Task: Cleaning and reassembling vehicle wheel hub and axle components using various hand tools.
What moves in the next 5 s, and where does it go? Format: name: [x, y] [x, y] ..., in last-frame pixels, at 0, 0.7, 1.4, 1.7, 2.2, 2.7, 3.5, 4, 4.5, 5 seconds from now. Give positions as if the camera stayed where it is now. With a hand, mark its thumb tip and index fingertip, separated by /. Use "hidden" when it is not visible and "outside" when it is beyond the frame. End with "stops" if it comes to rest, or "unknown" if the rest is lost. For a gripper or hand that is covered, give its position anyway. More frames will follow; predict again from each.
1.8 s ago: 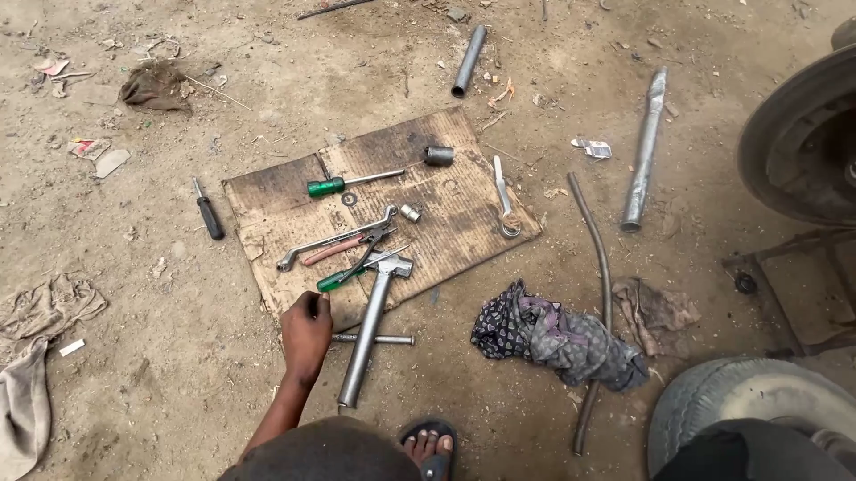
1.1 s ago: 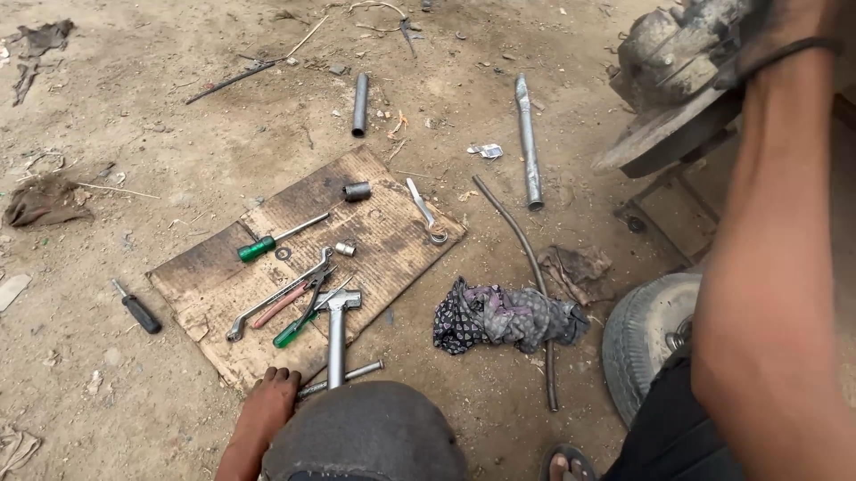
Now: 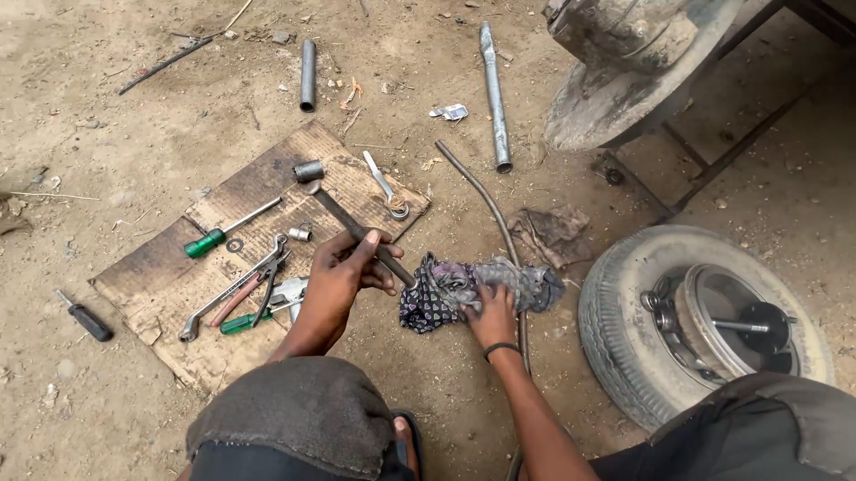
steel rod with flat head: [362, 235] [384, 251] [413, 276] [415, 283] outside [487, 3] outside outside [516, 33] [526, 34]
steel hammer: [296, 305] [296, 305] [296, 305] [296, 305] [296, 305] [296, 305] [296, 305] [296, 305] [333, 221] [390, 93]
grey and purple patterned cloth: [475, 291] [422, 314] [451, 306] [444, 317] [438, 311] stops
left hand: [375, 246]/[379, 254] [385, 237]/[400, 249] [402, 285]/[392, 284] [390, 296]/[391, 294] outside outside/[489, 15] [342, 173]/[327, 166] [332, 370]/[314, 399] unknown
right hand: [462, 303]/[475, 280] [452, 257]/[439, 257] [476, 245]/[465, 244] [447, 273]/[448, 268] [441, 240]/[457, 219] outside [518, 41]/[532, 35] [545, 18]/[546, 0] [512, 49]/[510, 29] [524, 45]/[529, 15]

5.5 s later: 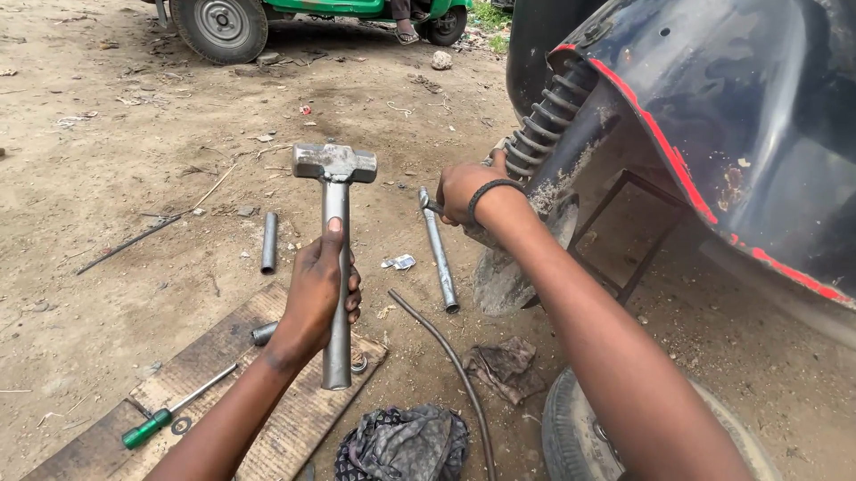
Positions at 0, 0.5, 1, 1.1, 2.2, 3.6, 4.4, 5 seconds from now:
steel rod with flat head: [447, 214] [442, 217] [445, 212] [446, 212] [440, 219] [437, 211] [419, 214] [444, 222]
steel hammer: [336, 254] [364, 276] [347, 281] [329, 270] [365, 281] [360, 268] [334, 264] [368, 309]
left hand: [345, 230]/[356, 268] [359, 233]/[365, 265] [352, 243]/[357, 278] [335, 234]/[344, 271] [361, 239]/[366, 275] [352, 236]/[359, 271] [328, 228]/[342, 266] [368, 263]/[372, 291]
right hand: [454, 219]/[454, 201] [451, 225]/[456, 207] [451, 221]/[457, 205] [452, 222]/[458, 206] [451, 222]/[459, 204] [455, 220]/[445, 193] [446, 215]/[436, 198] [453, 223]/[448, 202]

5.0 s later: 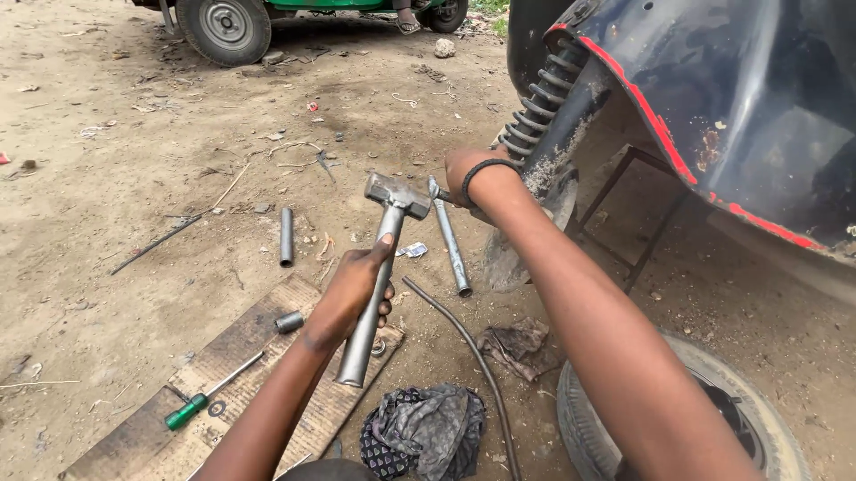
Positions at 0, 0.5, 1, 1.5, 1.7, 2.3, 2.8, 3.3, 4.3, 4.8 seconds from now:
steel rod with flat head: [451, 199] hidden hidden hidden hidden [428, 143] [478, 264] [498, 389] [497, 341] [502, 335]
steel hammer: [379, 274] [415, 271] [333, 306] [319, 372] [307, 423] [293, 427] stops
grey and purple patterned cloth: [424, 432] [424, 432] [424, 432] [424, 432] [424, 432] [424, 432] [424, 432] [427, 410] [373, 390] [403, 397]
left hand: [378, 238]/[384, 266] [434, 255]/[419, 269] [360, 289]/[346, 300] [340, 363]/[324, 371] [312, 422]/[299, 433] [299, 331]/[291, 342] [410, 425]/[386, 392] [380, 397]/[372, 392] [308, 397]/[320, 393] [366, 395]/[359, 384]
right hand: [460, 200]/[454, 180] [466, 193]/[463, 176] [455, 186]/[443, 169] [448, 176]/[427, 163] [444, 192]/[434, 175] [387, 104]/[387, 102] [472, 207]/[466, 192] [474, 364]/[475, 349] [489, 300]/[492, 298] [497, 294]/[500, 293]

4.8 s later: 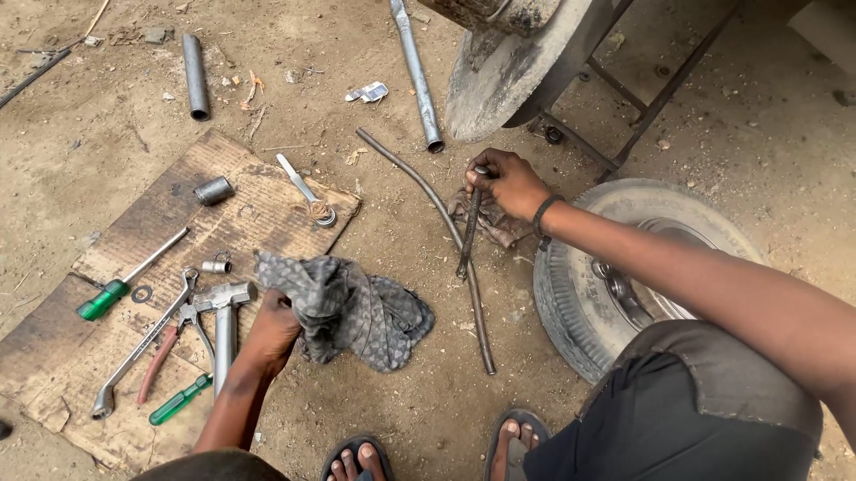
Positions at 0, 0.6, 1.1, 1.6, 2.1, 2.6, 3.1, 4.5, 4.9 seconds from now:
steel rod with flat head: [471, 224] [603, 175] [608, 198] [519, 196] [518, 197] [553, 204] [565, 215] [555, 189] [528, 221]
grey and purple patterned cloth: [345, 310] [381, 330] stops
small brown rag: [492, 220] [527, 210] [537, 214] [499, 250] [498, 263] [526, 269] [534, 283] [455, 284] [457, 252]
left hand: [315, 298]/[307, 285] [464, 239]/[468, 237] [517, 188]/[520, 192] [505, 216]/[513, 209] [516, 215]/[510, 198] [550, 219]/[548, 208] [552, 243]/[554, 234] [441, 249]/[443, 237] [441, 214]/[433, 207]
right hand: [466, 177]/[470, 175] [601, 141]/[606, 139] [620, 162]/[623, 156] [519, 167]/[526, 164] [525, 162]/[525, 162] [559, 162]/[560, 160] [589, 159]/[588, 162] [601, 127]/[607, 129] [542, 169]/[561, 175]

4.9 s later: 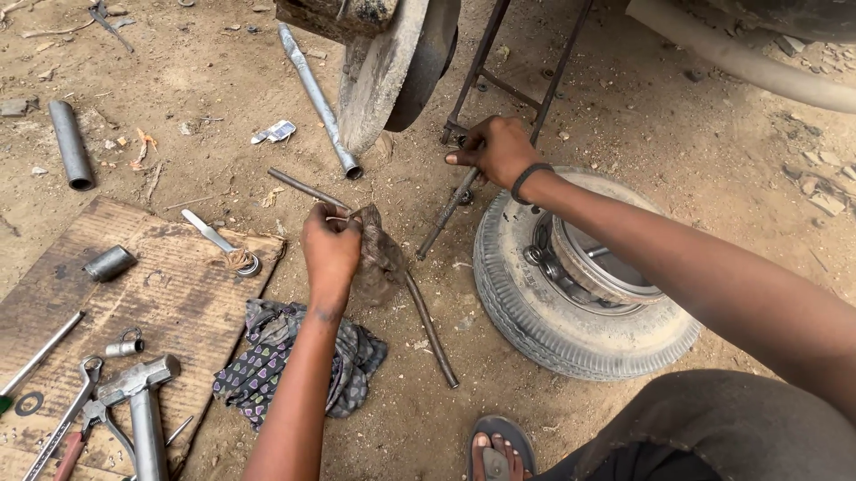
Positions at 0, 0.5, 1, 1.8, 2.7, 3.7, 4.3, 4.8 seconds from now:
steel rod with flat head: [448, 211] [465, 218] [447, 249] [473, 129] [446, 184] [469, 197] [439, 211] [384, 275]
small brown rag: [377, 254] [456, 251] [455, 250] [418, 299] [401, 234] [415, 295] [364, 291] [364, 291]
left hand: [359, 221]/[349, 216] [449, 227]/[456, 209] [462, 231]/[451, 213] [411, 274]/[408, 271] [384, 221]/[371, 204] [403, 226]/[402, 217] [329, 242]/[305, 224] [270, 265]/[253, 261]
right hand: [449, 157]/[469, 160] [441, 169]/[467, 170] [428, 192]/[457, 192] [516, 37]/[529, 77] [485, 135]/[503, 163] [494, 129]/[511, 151] [467, 167]/[490, 193] [408, 258]/[428, 282]

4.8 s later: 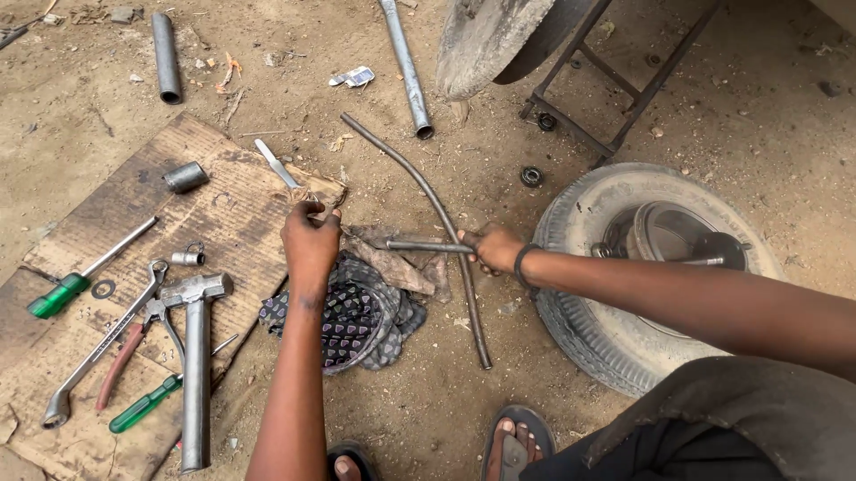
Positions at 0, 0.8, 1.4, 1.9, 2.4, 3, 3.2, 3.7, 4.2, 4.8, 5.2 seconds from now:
steel rod with flat head: [432, 246] [427, 293] stops
grey and purple patterned cloth: [345, 315] [345, 315] [345, 315] [331, 285] [357, 283] [335, 308] [318, 304] [313, 310] [341, 300] [288, 266] [338, 309]
ball bearing: [531, 175] [530, 173] [528, 169] [518, 167] [494, 159] [416, 206] [367, 221] [322, 262] [403, 292] [240, 252] [282, 292]
left hand: [333, 212]/[317, 205] [327, 235]/[308, 247] [336, 258]/[312, 252] [358, 288]/[342, 295] [346, 273]/[346, 265] [292, 309]/[289, 315] [300, 290]/[304, 283] [319, 267]/[313, 253] [373, 285]/[381, 257] [245, 248]/[267, 246] [271, 281]/[284, 273]
right hand: [462, 232]/[476, 260] [529, 194]/[530, 178] [531, 186]/[532, 163] [520, 186]/[518, 167] [502, 179]/[507, 154] [414, 229]/[407, 188] [377, 242]/[363, 197] [339, 267]/[310, 205] [308, 248]/[282, 246] [362, 181]/[360, 183] [400, 261]/[400, 269]

